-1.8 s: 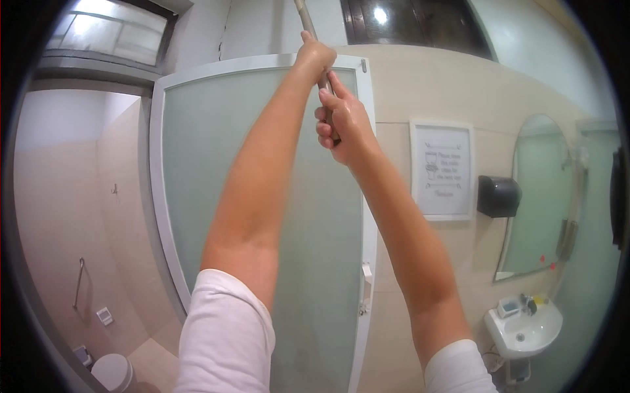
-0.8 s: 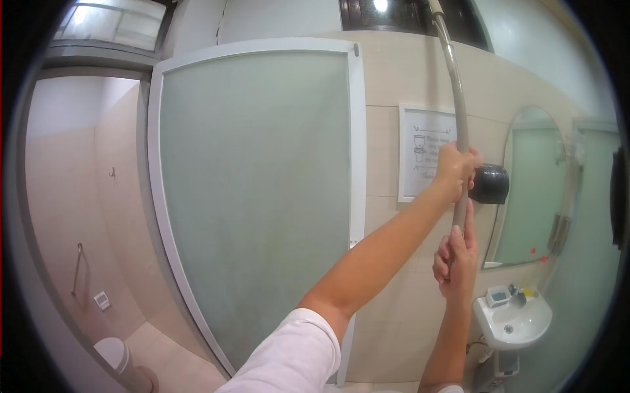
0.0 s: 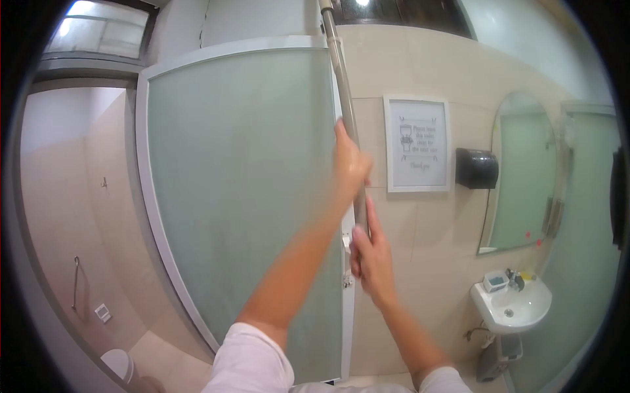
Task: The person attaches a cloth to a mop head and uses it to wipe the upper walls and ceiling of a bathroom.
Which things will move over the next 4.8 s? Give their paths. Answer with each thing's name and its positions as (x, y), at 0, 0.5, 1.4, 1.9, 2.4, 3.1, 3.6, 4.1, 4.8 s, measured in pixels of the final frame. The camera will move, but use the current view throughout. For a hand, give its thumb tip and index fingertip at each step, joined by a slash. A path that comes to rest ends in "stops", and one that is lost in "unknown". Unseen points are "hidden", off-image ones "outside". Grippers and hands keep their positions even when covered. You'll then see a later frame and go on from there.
long-handled grey and beige flat mop: (341, 74) (336, 70) (309, 107) (326, 116) (310, 109) (312, 79) (301, 73) (323, 78) (353, 84)
left hand: (363, 152)/(339, 121) (351, 135)/(330, 107) (345, 197)/(324, 169) (371, 195)/(334, 159) (358, 174)/(314, 139) (362, 145)/(319, 107) (355, 129)/(311, 97) (394, 143)/(336, 104) (441, 166)/(374, 124)
right hand: (358, 230)/(369, 203) (347, 203)/(358, 183) (352, 274)/(359, 246) (393, 283)/(397, 254) (388, 252)/(391, 220) (390, 243)/(396, 208) (384, 221)/(387, 184) (428, 249)/(433, 209) (473, 290)/(479, 251)

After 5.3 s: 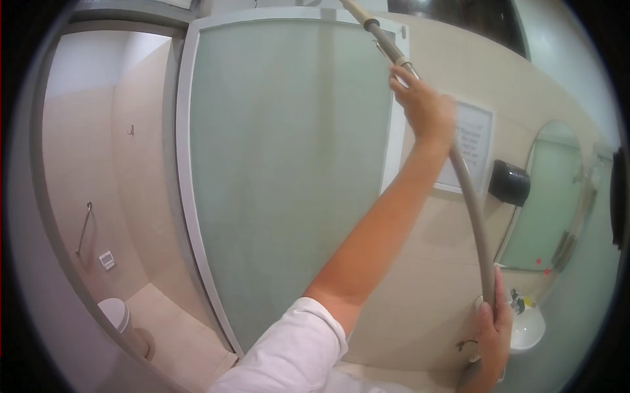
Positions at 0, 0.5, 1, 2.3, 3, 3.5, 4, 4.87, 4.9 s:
long-handled grey and beige flat mop: (418, 84) (380, 94) (393, 99) (445, 83) (389, 60) (403, 65) (371, 85) (344, 14) (351, 17)
left hand: (430, 92)/(384, 61) (405, 123)/(370, 79) (414, 106)/(373, 76) (466, 95)/(460, 102) (396, 37)/(391, 46) (409, 43)/(402, 50) (379, 57)/(373, 66) (377, 46)/(347, 28) (385, 49)/(354, 30)
right hand: (482, 303)/(494, 270) (436, 325)/(440, 292) (427, 323)/(444, 293) (525, 369)/(540, 334) (440, 261)/(457, 216) (452, 264)/(470, 224) (394, 272)/(407, 231) (363, 110)/(377, 91) (373, 118)/(385, 99)

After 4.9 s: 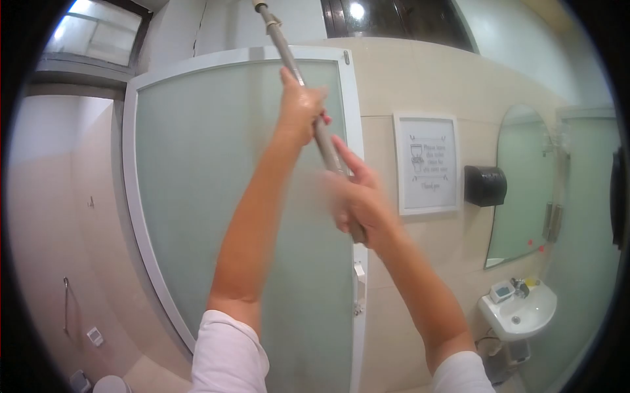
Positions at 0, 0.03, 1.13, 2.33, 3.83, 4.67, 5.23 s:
long-handled grey and beige flat mop: (285, 54) (295, 57) (559, 112) (458, 102) (518, 125) (489, 225) (485, 212)
left hand: (328, 86)/(291, 69) (338, 88)/(299, 70) (567, 152)/(549, 126) (490, 165)/(450, 135) (544, 181)/(509, 136) (525, 264)/(493, 241) (503, 230)/(478, 211)
right hand: (325, 175)/(336, 142) (339, 182)/(347, 150) (570, 204)/(566, 192) (504, 256)/(494, 224) (575, 309)/(566, 283) (531, 346)/(524, 329) (525, 318)/(523, 304)

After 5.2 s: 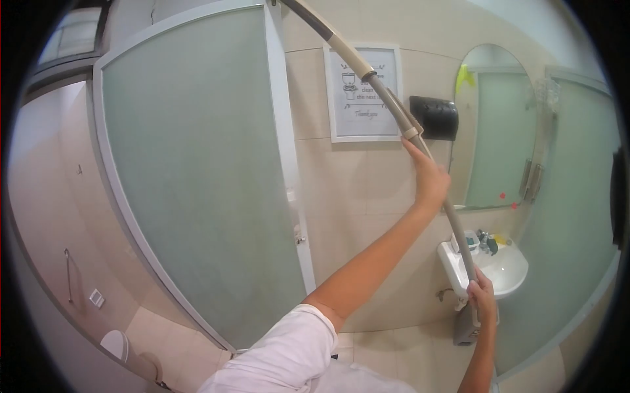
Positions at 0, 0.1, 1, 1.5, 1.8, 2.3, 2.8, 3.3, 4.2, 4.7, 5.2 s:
long-handled grey and beige flat mop: (415, 140) (422, 143) (400, 213) (369, 210) (407, 218) (434, 218) (456, 215) (492, 160) (534, 35) (477, 6) outside
left hand: (437, 163)/(400, 136) (441, 165)/(405, 137) (424, 243)/(394, 220) (389, 235)/(368, 215) (417, 246)/(401, 223) (434, 250)/(425, 222) (454, 261)/(445, 228) (496, 199)/(486, 164) (541, 66)/(531, 61) (473, 47)/(464, 22) (375, 24)/(356, 2)
right hand: (470, 280)/(472, 262) (470, 279)/(471, 263) (427, 318)/(422, 324) (389, 299)/(390, 299) (403, 308)/(399, 312) (403, 313)/(396, 320) (416, 328)/(406, 336) (461, 290)/(449, 295) (546, 104)/(538, 105) (468, 83)/(465, 72) (383, 70)/(387, 57)

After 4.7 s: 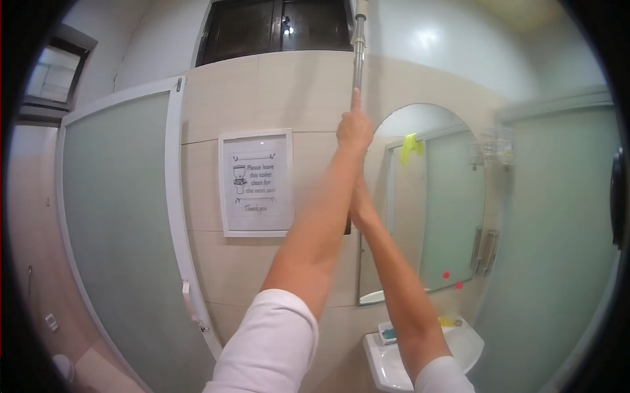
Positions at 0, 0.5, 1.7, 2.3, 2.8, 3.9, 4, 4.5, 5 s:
long-handled grey and beige flat mop: (358, 61) (230, 75) (431, 105) (467, 155) (448, 192) (510, 191) (502, 206) (465, 172) (420, 165)
left hand: (363, 117)/(352, 87) (246, 116)/(233, 94) (440, 165)/(424, 129) (469, 223)/(457, 217) (466, 279)/(457, 276) (537, 270)/(528, 267) (525, 287)/(516, 285) (487, 240)/(479, 244) (439, 227)/(434, 231)
right hand: (339, 167)/(346, 153) (237, 169)/(250, 152) (428, 212)/(426, 220) (450, 271)/(440, 282) (449, 325)/(442, 334) (514, 363)/(522, 345) (497, 377)/(506, 358) (471, 344)/(475, 324) (420, 335)/(429, 315)

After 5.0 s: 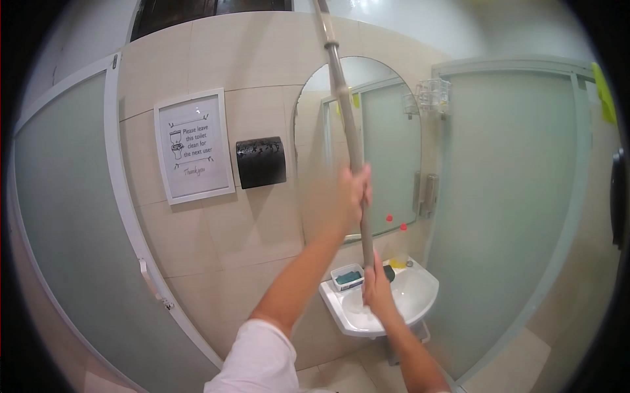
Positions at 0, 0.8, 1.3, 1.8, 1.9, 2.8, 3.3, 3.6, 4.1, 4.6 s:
long-handled grey and beige flat mop: (345, 108) (388, 133) (430, 120) (408, 145) (394, 151) (376, 168) (438, 121) (438, 136) (444, 125) (420, 77)
left hand: (369, 163)/(364, 168) (397, 182)/(382, 160) (428, 159)/(421, 156) (413, 197)/(406, 198) (399, 210)/(393, 209) (392, 235)/(384, 234) (439, 167)/(434, 169) (443, 178)/(434, 175) (449, 171)/(442, 169) (427, 117)/(418, 117)
right hand: (369, 269)/(374, 249) (389, 259)/(389, 254) (411, 216)/(403, 219) (385, 270)/(377, 272) (371, 286)/(364, 287) (372, 304)/(371, 305) (422, 220)/(414, 227) (420, 239)/(413, 245) (427, 237)/(423, 244) (410, 190)/(403, 202)

